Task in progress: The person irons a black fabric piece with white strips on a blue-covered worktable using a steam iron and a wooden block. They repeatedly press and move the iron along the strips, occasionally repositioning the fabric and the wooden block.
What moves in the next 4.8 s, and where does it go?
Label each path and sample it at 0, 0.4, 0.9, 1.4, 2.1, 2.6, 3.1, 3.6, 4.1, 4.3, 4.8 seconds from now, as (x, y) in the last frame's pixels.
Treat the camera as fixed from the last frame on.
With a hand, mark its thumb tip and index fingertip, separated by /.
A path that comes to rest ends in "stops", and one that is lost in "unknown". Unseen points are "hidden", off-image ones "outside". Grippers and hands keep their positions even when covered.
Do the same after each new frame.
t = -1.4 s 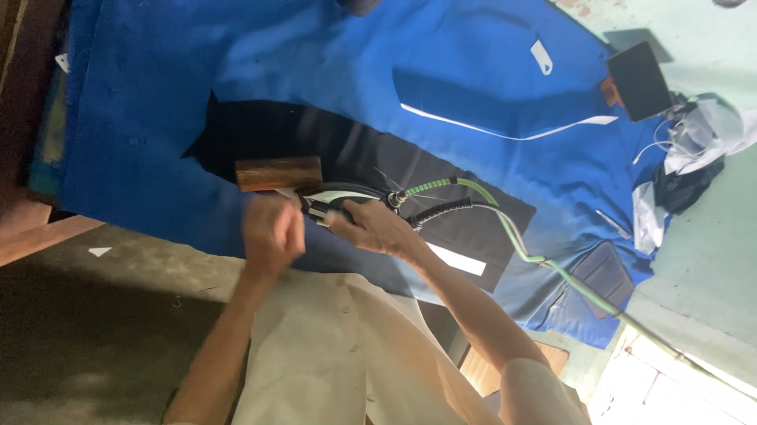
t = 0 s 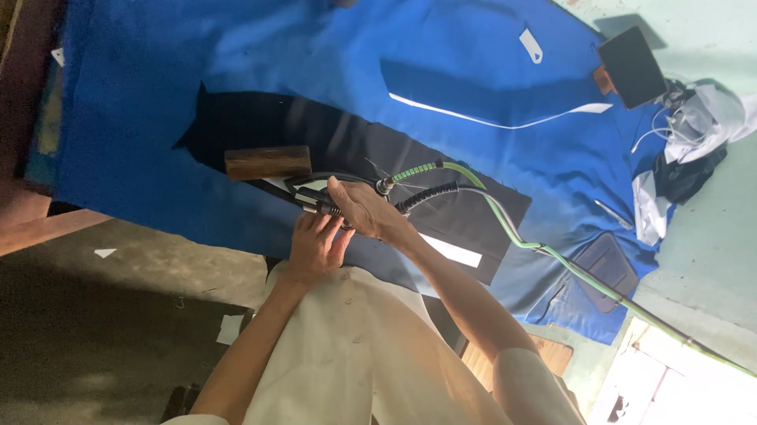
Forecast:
right hand: (337, 180)/(329, 205) (335, 176)/(329, 205) (333, 177)/(334, 207) (335, 175)/(329, 204) (337, 170)/(318, 192) stops

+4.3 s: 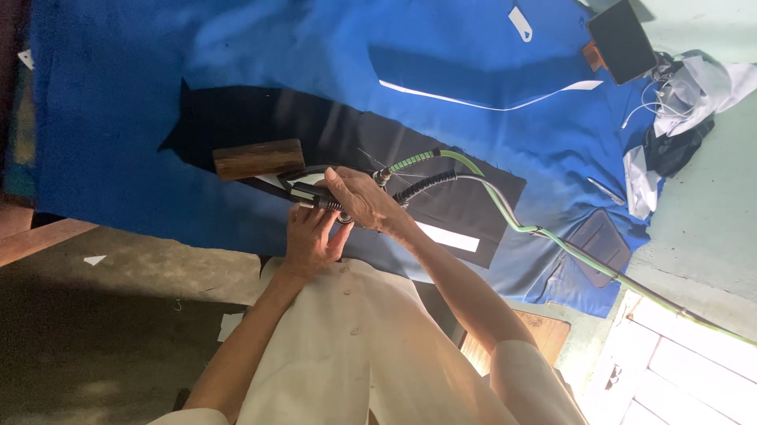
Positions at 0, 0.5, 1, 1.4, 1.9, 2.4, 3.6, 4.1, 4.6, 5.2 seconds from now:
steam iron: (331, 190) (330, 189) (329, 189) (329, 189) (330, 189) (343, 200) (430, 211) (419, 212) stops
wooden block: (259, 159) (259, 159) (259, 159) (259, 159) (259, 159) (260, 152) (330, 197) (317, 166) stops
left hand: (353, 224)/(343, 211) (354, 223)/(341, 210) (355, 223)/(340, 210) (355, 222)/(342, 209) (340, 230)/(326, 209) (292, 168)/(292, 130) (352, 220)/(373, 193) (354, 181)/(354, 148) stops
right hand: (327, 169)/(313, 193) (325, 169)/(316, 192) (324, 170)/(314, 193) (325, 171)/(315, 194) (325, 175)/(330, 202) (311, 232)/(341, 218) (411, 217)/(432, 224) (392, 243)/(415, 231) stops

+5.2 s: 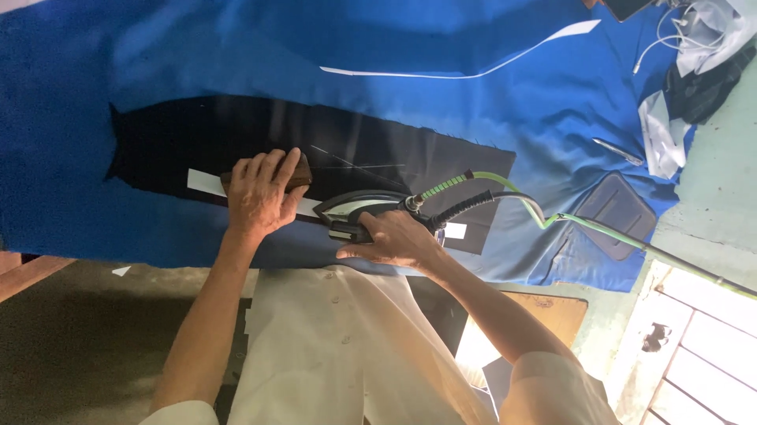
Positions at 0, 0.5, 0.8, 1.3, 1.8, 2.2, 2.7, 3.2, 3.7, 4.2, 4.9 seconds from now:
steam iron: (369, 216) (368, 223) (368, 222) (364, 225) (361, 227) (362, 229) (367, 227) (385, 231) (421, 225) (459, 213) (454, 227)
wooden block: (266, 176) (265, 181) (263, 182) (256, 184) (255, 189) (257, 186) (264, 184) (264, 181) (309, 199) (364, 206) (366, 207)
left hand: (304, 184)/(298, 151) (302, 186)/(298, 155) (302, 187)/(295, 156) (302, 187)/(292, 156) (301, 188)/(287, 158) (301, 188)/(290, 157) (303, 189)/(296, 156) (303, 186)/(297, 152) (340, 219)/(353, 190) (392, 226)/(400, 195) (394, 217)/(395, 186)
right hand: (339, 256)/(369, 237) (347, 240)/(369, 240) (377, 268)/(367, 209) (375, 260)/(363, 205) (379, 256)/(362, 204) (362, 271)/(364, 209) (352, 265)/(367, 223) (364, 265)/(380, 244) (400, 259)/(422, 244) (440, 218)/(460, 216) (449, 253)/(453, 237)

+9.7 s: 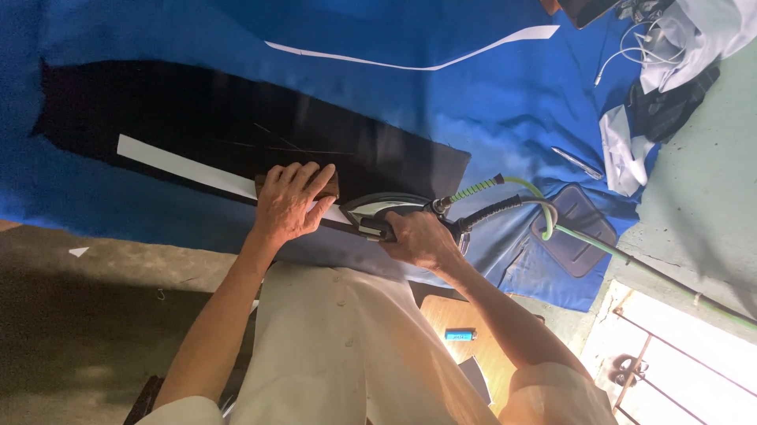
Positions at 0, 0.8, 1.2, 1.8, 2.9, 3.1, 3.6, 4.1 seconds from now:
steam iron: (395, 218) (387, 211) (401, 233) (421, 240) (428, 221) (332, 200) (157, 149) (74, 102)
wooden block: (297, 185) (266, 164) (269, 163) (318, 198) (308, 164) (195, 99) (95, 35) (96, 13)
left hand: (332, 196)/(332, 168) (301, 176)/(298, 140) (304, 175)/(301, 139) (344, 213)/(356, 185) (320, 186)/(345, 169) (223, 123)/(240, 86) (135, 67)/(142, 23) (126, 47)/(145, 9)
right hand: (387, 244)/(393, 237) (374, 240)/(383, 230) (390, 261)/(395, 251) (405, 278)/(414, 262) (406, 230)/(426, 224) (300, 217)/(334, 214) (92, 182)/(155, 175) outside/(63, 126)

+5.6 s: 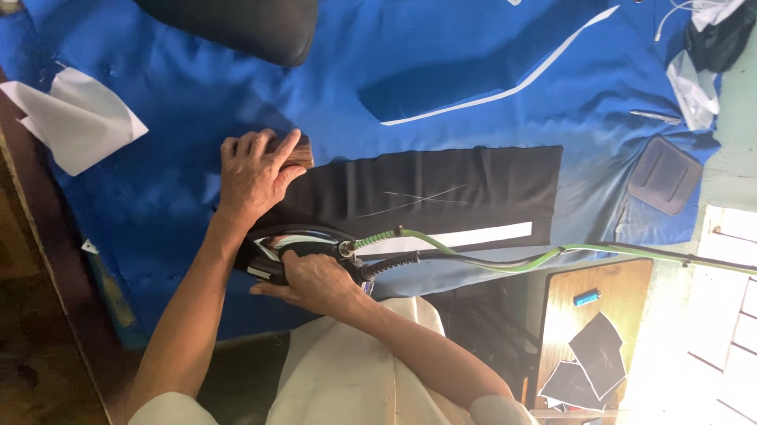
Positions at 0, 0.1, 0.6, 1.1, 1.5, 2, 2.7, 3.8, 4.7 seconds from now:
steam iron: (302, 256) (303, 257) (313, 266) (414, 239) (388, 233) (303, 192) (371, 204) (420, 207) (448, 185)
wooden block: (271, 153) (271, 154) (272, 159) (307, 254) (286, 255) (170, 223) (175, 225) (315, 211) (329, 182)
left hand: (304, 166)/(299, 133) (305, 167)/(299, 133) (297, 173)/(302, 135) (329, 263)/(338, 236) (317, 262)/(318, 236) (212, 222)/(174, 191) (215, 223)/(178, 193) (341, 225)/(340, 193) (355, 198)/(344, 165)
right hand: (257, 293)/(296, 279) (259, 295)/(296, 282) (274, 313)/(307, 289) (396, 286)/(415, 257) (374, 285)/(395, 251) (270, 216)/(307, 203) (336, 221)/(372, 213) (390, 239)/(417, 223) (419, 221)/(440, 206)

